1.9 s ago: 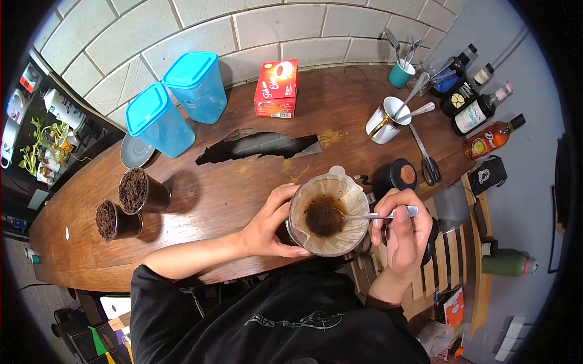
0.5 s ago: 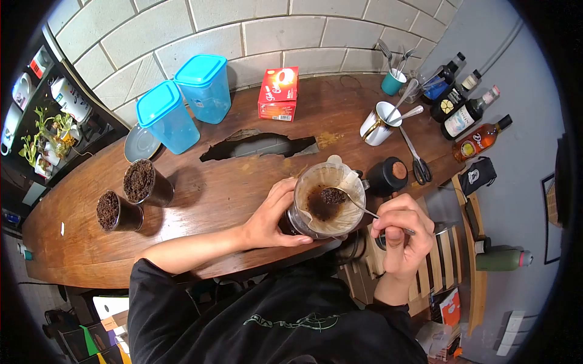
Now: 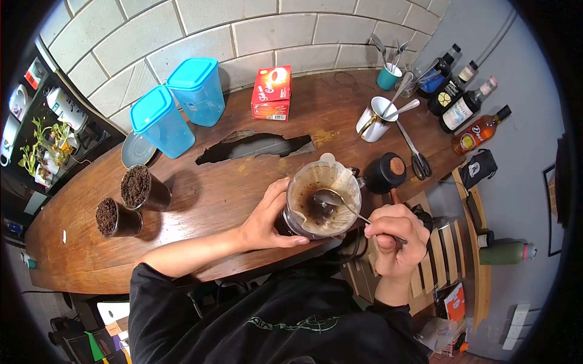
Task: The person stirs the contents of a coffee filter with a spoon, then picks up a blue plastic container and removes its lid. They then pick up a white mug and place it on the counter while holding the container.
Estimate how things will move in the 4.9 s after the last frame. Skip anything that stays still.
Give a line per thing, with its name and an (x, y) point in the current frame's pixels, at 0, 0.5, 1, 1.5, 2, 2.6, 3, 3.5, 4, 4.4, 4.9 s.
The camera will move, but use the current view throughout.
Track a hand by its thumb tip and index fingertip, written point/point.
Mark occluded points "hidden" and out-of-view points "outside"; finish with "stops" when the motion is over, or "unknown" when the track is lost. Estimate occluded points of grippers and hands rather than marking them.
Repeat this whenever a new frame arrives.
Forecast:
metal spoon: (359, 216) (358, 209) (360, 200) (366, 197) (362, 214) (350, 225) (351, 207) (348, 203) (355, 220) (358, 210) (347, 226)
right hand: (369, 232)/(372, 223) (365, 213)/(366, 213) (393, 186)/(378, 195) (407, 189)/(389, 196) (390, 237)/(376, 224) (368, 241)/(364, 232) (363, 226)/(364, 220) (360, 224)/(361, 219) (363, 228)/(362, 226) (394, 215)/(376, 216) (363, 247)/(363, 238)

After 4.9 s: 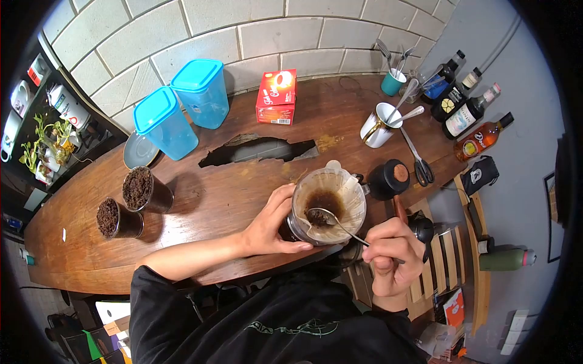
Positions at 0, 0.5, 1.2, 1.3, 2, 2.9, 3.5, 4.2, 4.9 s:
metal spoon: (353, 235) (358, 217) (363, 209) (365, 207) (365, 217) (353, 233) (363, 218) (356, 230) (361, 224)
right hand: (369, 256)/(368, 246) (367, 237)/(369, 232) (395, 203)/(380, 213) (399, 198)/(384, 208) (398, 234)/(381, 227) (375, 247)/(368, 240) (374, 237)/(373, 233) (376, 239)/(370, 237) (380, 229)/(375, 227)

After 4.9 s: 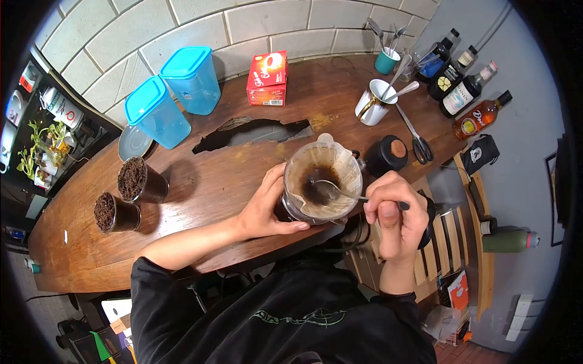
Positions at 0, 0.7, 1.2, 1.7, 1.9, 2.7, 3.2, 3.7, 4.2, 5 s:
metal spoon: (356, 197) (349, 195) (354, 194) (356, 194) (349, 195) (345, 191) (355, 190) (364, 186) (370, 197) (357, 194)
right hand: (377, 201)/(372, 201) (373, 195)/(364, 200) (377, 192)/(369, 197) (390, 188)/(374, 195) (375, 188)/(366, 197) (369, 186)/(361, 192) (376, 188)/(374, 194) (406, 173)/(386, 183) (398, 201)/(385, 205) (375, 195)/(372, 198)

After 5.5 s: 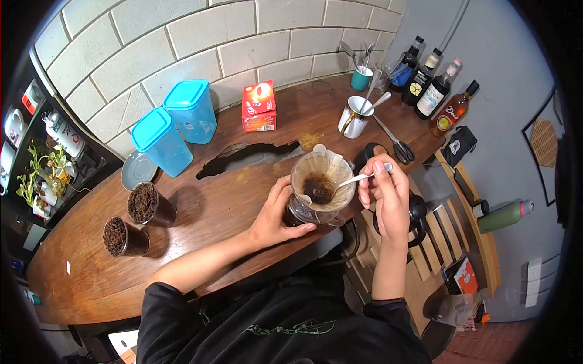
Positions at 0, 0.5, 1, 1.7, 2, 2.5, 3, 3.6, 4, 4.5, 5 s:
metal spoon: (355, 179) (355, 180) (347, 190) (347, 190) (348, 197) (350, 184) (351, 187) stops
right hand: (380, 161)/(369, 174) (384, 171)/(371, 180) (367, 188)/(363, 193) (362, 183)/(358, 191) (371, 191)/(364, 199) (365, 187)/(363, 190) (366, 184)/(359, 181) (458, 194)/(436, 172) (299, 76)/(303, 54) (189, 112)/(172, 84) (188, 116)/(178, 83)

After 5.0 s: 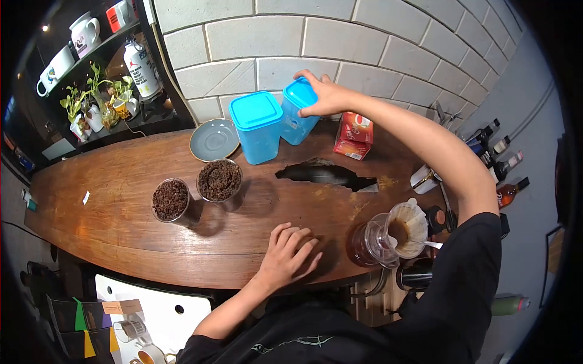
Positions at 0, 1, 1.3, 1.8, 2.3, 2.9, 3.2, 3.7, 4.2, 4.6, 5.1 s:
translucent blue plastic container: (298, 118) (318, 193) (325, 204) (341, 210) (343, 203) (320, 205) (325, 201) (326, 198) (340, 204) (331, 205) (301, 194)
blue plastic lid: (301, 93) (347, 182) (406, 134) (421, 160) (417, 154) (407, 170) (410, 139) (371, 123) (356, 125) stops
left hand: (317, 254)/(316, 242) (336, 219)/(301, 163) (328, 225)/(295, 168) (340, 230)/(305, 181) (338, 228)/(308, 172) (327, 234)/(314, 182) (331, 230)/(310, 168) (329, 231)/(305, 178) (336, 234)/(308, 171) (336, 234)/(306, 172) (324, 233)/(306, 190)
right hand: (300, 116)/(296, 78) (354, 223)/(334, 145) (413, 199)/(380, 98) (417, 209)/(409, 109) (409, 209)/(406, 106) (407, 228)/(397, 124) (404, 186)/(404, 102) (376, 146)/(364, 106) (358, 144)/(353, 116) (382, 98)/(382, 87) (552, 193)/(548, 181)

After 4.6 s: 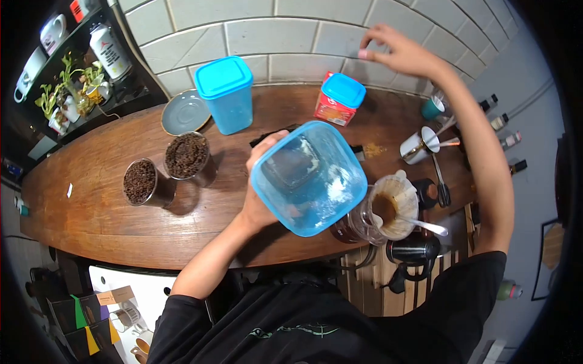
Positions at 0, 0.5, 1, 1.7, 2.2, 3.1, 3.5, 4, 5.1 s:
translucent blue plastic container: (308, 177) (282, 172) (311, 309) (304, 363) outside outside (226, 339) (229, 315) (243, 289)
white mug with brown band: hidden hidden (175, 351) (175, 351) (175, 351) (220, 350) (285, 271) (285, 219) (289, 236)
left hand: (312, 210)/(274, 140) (299, 209)/(277, 161) (347, 321)/(316, 294) outside/(291, 361) outside outside/(211, 358) (257, 348)/(230, 337) (261, 323)/(252, 316) (264, 315)/(230, 261)

